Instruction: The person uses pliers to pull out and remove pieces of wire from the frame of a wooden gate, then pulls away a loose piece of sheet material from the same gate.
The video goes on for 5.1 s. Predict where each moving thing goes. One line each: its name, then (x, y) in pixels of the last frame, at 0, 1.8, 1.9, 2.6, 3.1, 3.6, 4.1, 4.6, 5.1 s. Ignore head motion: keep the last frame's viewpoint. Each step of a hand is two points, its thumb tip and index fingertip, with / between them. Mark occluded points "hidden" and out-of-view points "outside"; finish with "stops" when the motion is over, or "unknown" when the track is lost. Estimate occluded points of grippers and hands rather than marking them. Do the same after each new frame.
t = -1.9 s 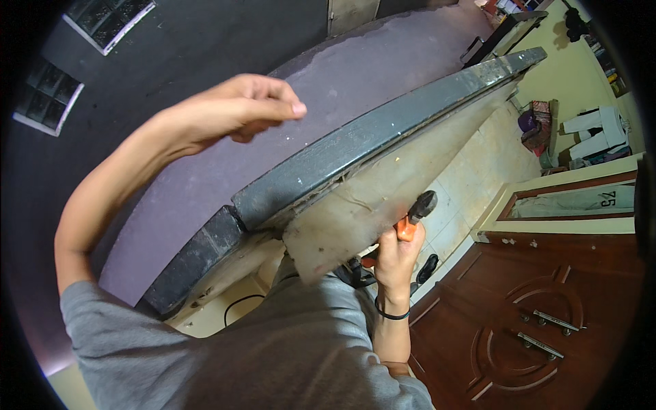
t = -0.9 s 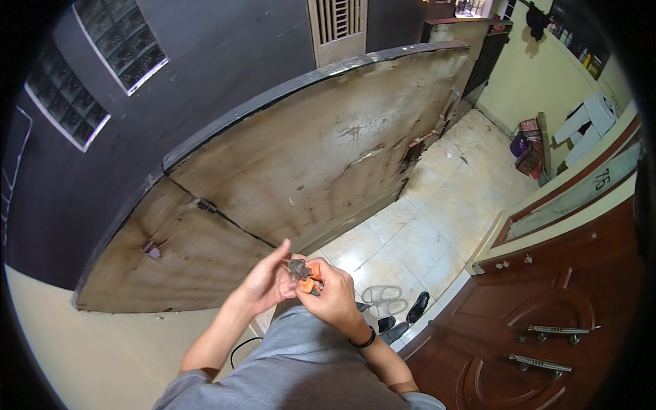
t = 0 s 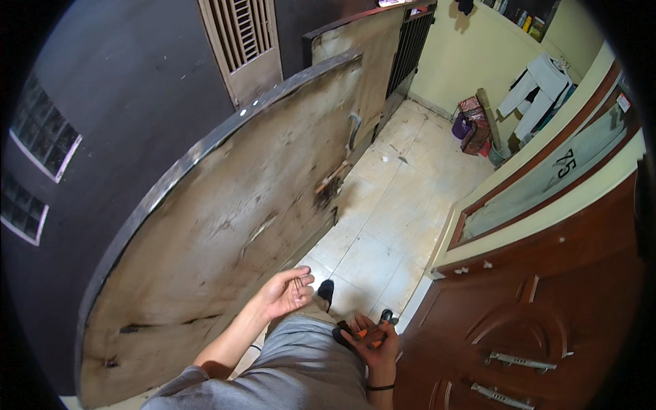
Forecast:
orange-handled pliers: (367, 336) (355, 90) (353, 90) (347, 86) (339, 86) (344, 81) (333, 94) (328, 96) (353, 120)
gate panel covered with brown sheet: (256, 215) (290, 166) (289, 169) (288, 171) (280, 169) (276, 175) (271, 178) (272, 179) (271, 185)
left hand: (304, 272)/(303, 277) (294, 63)/(276, 74) (294, 62)/(276, 74) (292, 62)/(279, 77) (288, 59)/(274, 76) (291, 60)/(275, 72) (286, 58)/(274, 73) (281, 60)/(270, 73) (326, 71)/(293, 67)
right hand: (379, 328)/(367, 321) (367, 103)/(365, 93) (364, 97)/(363, 88) (352, 93)/(366, 85) (348, 98)/(356, 82) (348, 76)/(356, 66) (335, 104)/(346, 87) (321, 107)/(322, 110) (354, 133)/(349, 130)

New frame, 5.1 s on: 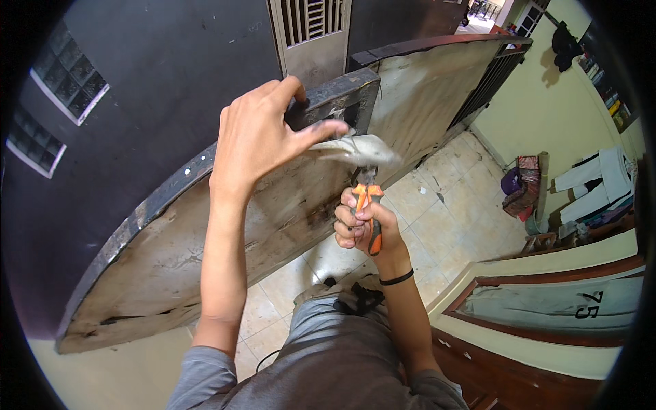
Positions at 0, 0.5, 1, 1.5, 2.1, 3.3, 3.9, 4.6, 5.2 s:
orange-handled pliers: (367, 196) (416, 223) (406, 283) (388, 299) (361, 210) (339, 163) (337, 161) (331, 161) (373, 288)
gate panel covered with brown sheet: (261, 215) (249, 212) (234, 220) (234, 220) (234, 220) (242, 207) (242, 204) (248, 198) (250, 207)
bunch of wire scraps: hidden hidden hidden (307, 342) (210, 343) hidden hidden hidden hidden
left hand: (339, 123)/(294, 102) (327, 124)/(290, 100) (401, 258)/(401, 254) (285, 332)/(302, 339) (187, 324)/(196, 336) (127, 176)/(116, 210) (125, 181)/(114, 212) (120, 179)/(109, 209) (93, 176)/(91, 170)
right hand: (360, 216)/(356, 206) (411, 221)/(410, 225) (402, 299)/(398, 292) (387, 309)/(373, 305) (350, 215)/(344, 205) (325, 170)/(348, 171) (324, 169)/(343, 170) (318, 169)/(326, 170) (371, 283)/(367, 278)

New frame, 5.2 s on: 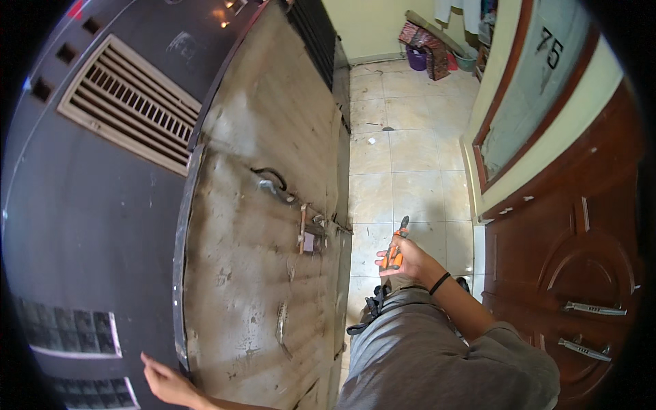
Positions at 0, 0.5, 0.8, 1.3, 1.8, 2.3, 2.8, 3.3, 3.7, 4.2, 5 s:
orange-handled pliers: (396, 245) (455, 204) (486, 190) (473, 152) (384, 145) (294, 159) (235, 179) (239, 194) (242, 189) (293, 181) (293, 212)
gate panel covered with brown sheet: (261, 287) (269, 293) (269, 293) (269, 293) (269, 293) (269, 293) (269, 293) (269, 293) (269, 293) (248, 276) (249, 285)
bunch of wire scraps: hidden (322, 318) (383, 286) (401, 311) (380, 323) hidden hidden hidden hidden hidden hidden
left hand: (146, 358)/(145, 358) (277, 296)/(296, 313) (351, 266)/(366, 282) (357, 298)/(385, 313) (347, 322)/(370, 328) (415, 330)/(427, 322) (473, 246)/(478, 234) (461, 268)/(464, 255) (388, 319)/(405, 308) (191, 290)/(179, 315) (194, 255)/(171, 279)
right hand: (389, 243)/(385, 243) (453, 201)/(446, 207) (485, 185)/(479, 192) (476, 142)/(464, 149) (385, 140)/(381, 151) (311, 154)/(299, 150) (234, 161)/(228, 171) (237, 183)/(224, 195) (242, 165)/(232, 172) (299, 192)/(299, 186) (295, 222)/(296, 216)

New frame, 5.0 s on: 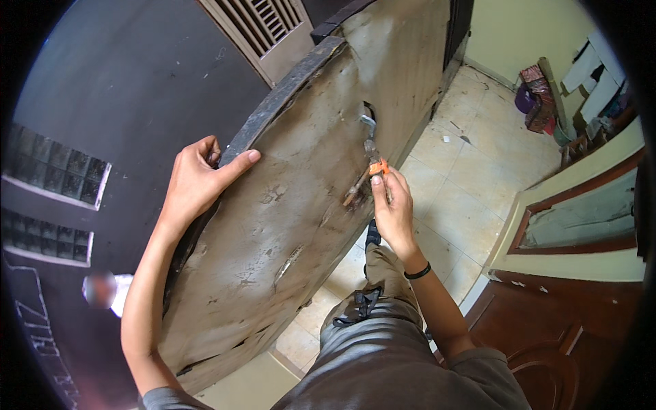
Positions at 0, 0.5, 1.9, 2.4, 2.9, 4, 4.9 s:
orange-handled pliers: (378, 168) (355, 149) (346, 154) (347, 155) (353, 152) (369, 298) (371, 241)
gate panel covered with brown sheet: (282, 215) (278, 220) (277, 217) (278, 220) (275, 230) stops
short piece of wire: hidden (338, 118) (338, 118) (338, 116) (342, 108) (288, 301) (267, 384)
left hand: (251, 154)/(203, 170) (244, 161)/(202, 173) (247, 169)/(205, 183) (248, 173)/(213, 181) (251, 162)/(214, 185) (310, 286)/(323, 282) (285, 365)/(273, 354)
right hand: (376, 179)/(376, 173) (349, 162)/(355, 158) (341, 168)/(357, 147) (341, 170)/(346, 161) (357, 170)/(350, 165) (379, 317)/(355, 304) (370, 250)/(362, 243)

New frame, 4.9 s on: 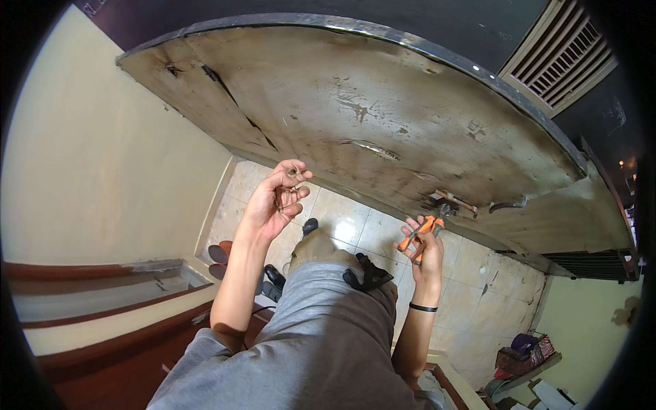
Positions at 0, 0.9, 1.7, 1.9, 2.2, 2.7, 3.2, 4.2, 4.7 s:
orange-handled pliers: (427, 228) (339, 124) (345, 118) (346, 119) (346, 119) (327, 113) (306, 151) (321, 222) (441, 203)
gate panel covered with brown sheet: (374, 123) (374, 123) (355, 129) (351, 128) (350, 128) (347, 124) (359, 121) (386, 124) (386, 124)
short piece of wire: hidden hidden (316, 60) (316, 60) (320, 62) (299, 48) (282, 65) (336, 182) hidden
left hand: (292, 182)/(298, 165) (209, 70)/(205, 79) (339, 39)/(316, 16) (335, 39)/(310, 17) (335, 37)/(306, 19) (337, 39)/(307, 20) (336, 41)/(329, 16) (355, 194)/(338, 196) (359, 81)/(337, 84)
right hand: (423, 230)/(419, 219) (323, 135)/(355, 123) (332, 124)/(365, 122) (332, 123)/(365, 121) (331, 120)/(359, 119) (306, 113)/(313, 108) (287, 159)/(294, 150) (300, 223)/(312, 211) (425, 204)/(447, 211)

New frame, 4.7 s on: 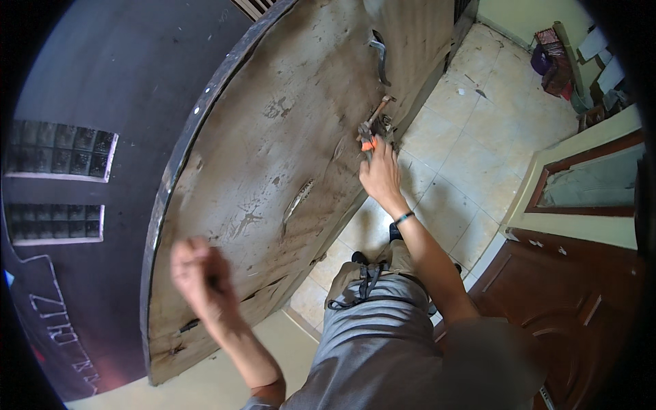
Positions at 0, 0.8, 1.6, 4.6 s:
orange-handled pliers: (368, 143) (399, 154) (431, 120) (371, 118)
gate panel covered with brown sheet: (277, 174) (278, 161) (284, 161) (261, 184)
left hand: (196, 251)/(199, 266) (152, 142)/(156, 160) (147, 152)/(133, 157) (159, 138)/(160, 151)
right hand: (366, 162)/(379, 138) (392, 160)/(394, 154) (428, 131)/(426, 119) (386, 126)/(391, 116)

